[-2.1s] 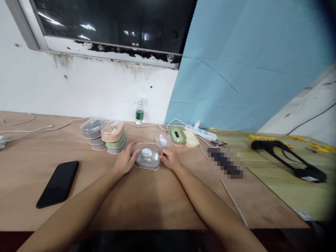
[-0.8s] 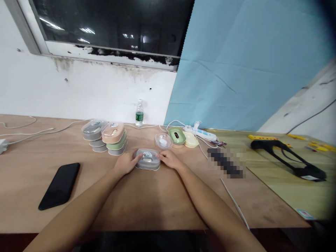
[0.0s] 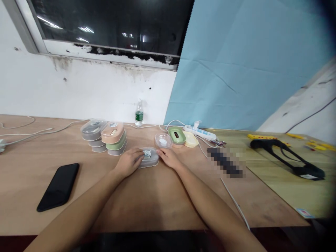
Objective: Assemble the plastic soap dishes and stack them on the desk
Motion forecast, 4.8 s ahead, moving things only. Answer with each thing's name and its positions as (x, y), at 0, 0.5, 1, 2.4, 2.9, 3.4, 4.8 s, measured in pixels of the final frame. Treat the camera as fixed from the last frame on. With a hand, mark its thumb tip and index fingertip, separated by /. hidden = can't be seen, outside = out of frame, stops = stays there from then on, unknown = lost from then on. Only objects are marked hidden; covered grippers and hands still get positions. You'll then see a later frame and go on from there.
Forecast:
grey soap dish: (149, 160) (139, 149) (136, 147) (135, 146) stops
clear plastic lid: (148, 154) (138, 146) (135, 144) stops
cream soap dish base: (191, 139) (191, 139) (190, 137) (192, 126) (150, 156) (155, 165) (150, 170)
green soap dish body: (177, 135) (177, 135) (177, 135) (177, 135) (177, 135) (176, 135) (145, 148)
left hand: (143, 158)/(146, 154) (140, 156)/(137, 148) (136, 155)/(134, 146) (137, 154)/(133, 143) (142, 160)/(142, 148) (147, 165)/(147, 152) (141, 157)/(132, 138)
right hand: (157, 151)/(160, 157) (189, 139)/(189, 137) (190, 142)/(192, 139) (191, 139)/(191, 138) (161, 155)/(160, 154) (180, 142)/(180, 139) (152, 162)/(155, 156)

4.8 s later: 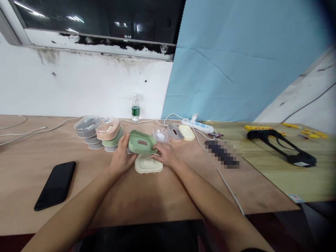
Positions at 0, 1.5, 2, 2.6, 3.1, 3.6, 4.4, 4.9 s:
green soap dish body: (142, 143) (149, 160) stops
clear plastic lid: (160, 135) (161, 135) (160, 136) (145, 150) (148, 156) stops
left hand: (138, 152)/(128, 133) (140, 155)/(141, 155) (141, 155)/(139, 152) (137, 149)/(136, 141) (140, 151)/(141, 155) (139, 150)/(138, 158) (140, 152)/(139, 159) (141, 154)/(139, 156)
right hand: (150, 156)/(153, 151) (164, 143)/(164, 136) (164, 141)/(167, 139) (157, 148)/(161, 150) (155, 153)/(164, 161) (156, 148)/(160, 157) (155, 148)/(163, 159) (155, 150)/(163, 159)

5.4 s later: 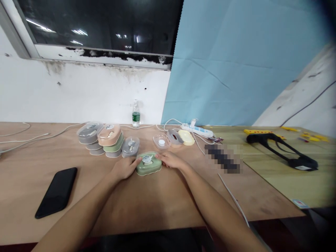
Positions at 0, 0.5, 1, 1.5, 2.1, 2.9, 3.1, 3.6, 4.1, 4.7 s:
green soap dish body: (149, 165) (150, 163) (143, 151) (132, 146) (130, 143) stops
clear plastic lid: (148, 160) (151, 160) (144, 148) (132, 142) (130, 140) stops
cream soap dish base: (186, 137) (186, 137) (186, 137) (186, 137) (186, 137) (186, 137) (186, 137) (186, 135) (187, 137) (166, 145)
left hand: (141, 158)/(138, 166) (147, 165)/(142, 154) (138, 151)/(133, 146) (127, 145)/(122, 153) (126, 146)/(126, 152) (138, 153)/(138, 158) (151, 176)/(151, 171) (150, 176)/(151, 170) (150, 176)/(151, 170) (149, 172)/(146, 153)
right hand: (156, 154)/(163, 164) (159, 164)/(164, 163) (158, 160)/(164, 162) (156, 162)/(164, 163) (155, 162)/(163, 163) (160, 151)/(168, 155) (174, 141)/(174, 145) (187, 144)/(186, 141) (186, 143)/(188, 144) (180, 143)/(181, 141)

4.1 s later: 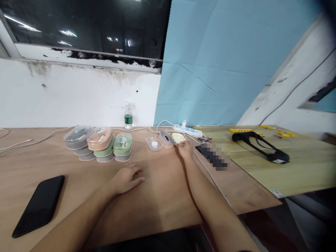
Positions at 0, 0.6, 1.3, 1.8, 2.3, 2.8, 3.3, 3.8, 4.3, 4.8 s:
cream soap dish base: (178, 138) (158, 147) (146, 171) (143, 172) (141, 172) (142, 177) hidden hidden hidden hidden
grey soap dish body: (166, 139) (166, 139) (166, 139) (166, 137) (158, 135) (142, 161) (141, 169) stops
clear plastic lid: (154, 143) (154, 143) (154, 143) (154, 143) (154, 143) (154, 143) (154, 143) (154, 144) (152, 141) (141, 159)
left hand: (143, 179)/(144, 172) (142, 175)/(138, 155) (137, 167)/(141, 162) (133, 168)/(137, 164) (133, 164)/(134, 157) (133, 160)/(131, 152) (135, 167)/(134, 165) (134, 167)/(134, 166) (134, 162)/(130, 153) (131, 160)/(128, 149)
right hand: (178, 143)/(180, 144) (171, 144)/(172, 142) (157, 148)/(156, 149) (169, 144)/(168, 143) (162, 145)/(167, 141) (151, 154)/(155, 157) (147, 159)/(155, 164) (158, 149)/(157, 149) (157, 150)/(160, 147) (152, 152)/(158, 161)

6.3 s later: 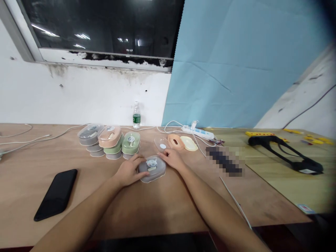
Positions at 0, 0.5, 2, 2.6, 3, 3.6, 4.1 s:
grey soap dish body: (152, 169) (155, 166) (147, 153) (147, 150) stops
clear plastic lid: (152, 164) (154, 161) (147, 149) (147, 146) stops
cream soap dish base: (189, 143) (189, 143) (188, 141) (189, 142) (175, 134) (152, 173) (152, 174)
left hand: (149, 174)/(148, 161) (147, 177)/(152, 162) (147, 171)/(148, 154) (149, 177)/(152, 166) (148, 174)/(150, 158) (146, 168)/(147, 157) (144, 168)/(145, 165)
right hand: (159, 154)/(167, 158) (178, 142)/(179, 145) (188, 143)/(187, 142) (187, 148)/(187, 148) (183, 138)/(183, 139) (162, 162)/(162, 161) (178, 146)/(179, 142)

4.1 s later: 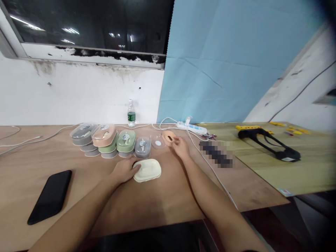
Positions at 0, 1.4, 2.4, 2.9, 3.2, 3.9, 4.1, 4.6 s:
cream soap dish base: (148, 170) (147, 178) (149, 185) (150, 178) (149, 178) hidden hidden hidden
pink soap dish body: (170, 139) (147, 158) (148, 173) (150, 168) stops
clear plastic lid: (158, 143) (158, 143) (158, 143) (158, 143) (158, 143) (158, 143) (158, 143) (147, 147)
left hand: (140, 164)/(141, 162) (139, 164)/(136, 148) (141, 172)/(145, 162) (141, 166)/(142, 161) (140, 166)/(143, 161) (139, 164)/(141, 159) (139, 162)/(141, 159) (139, 161)/(133, 143)
right hand: (173, 142)/(174, 139) (156, 151)/(164, 159) (153, 169)/(162, 168) (153, 158)/(162, 163) (152, 157)/(162, 163) (159, 150)/(160, 146) (159, 150)/(163, 148) (158, 150)/(159, 148)

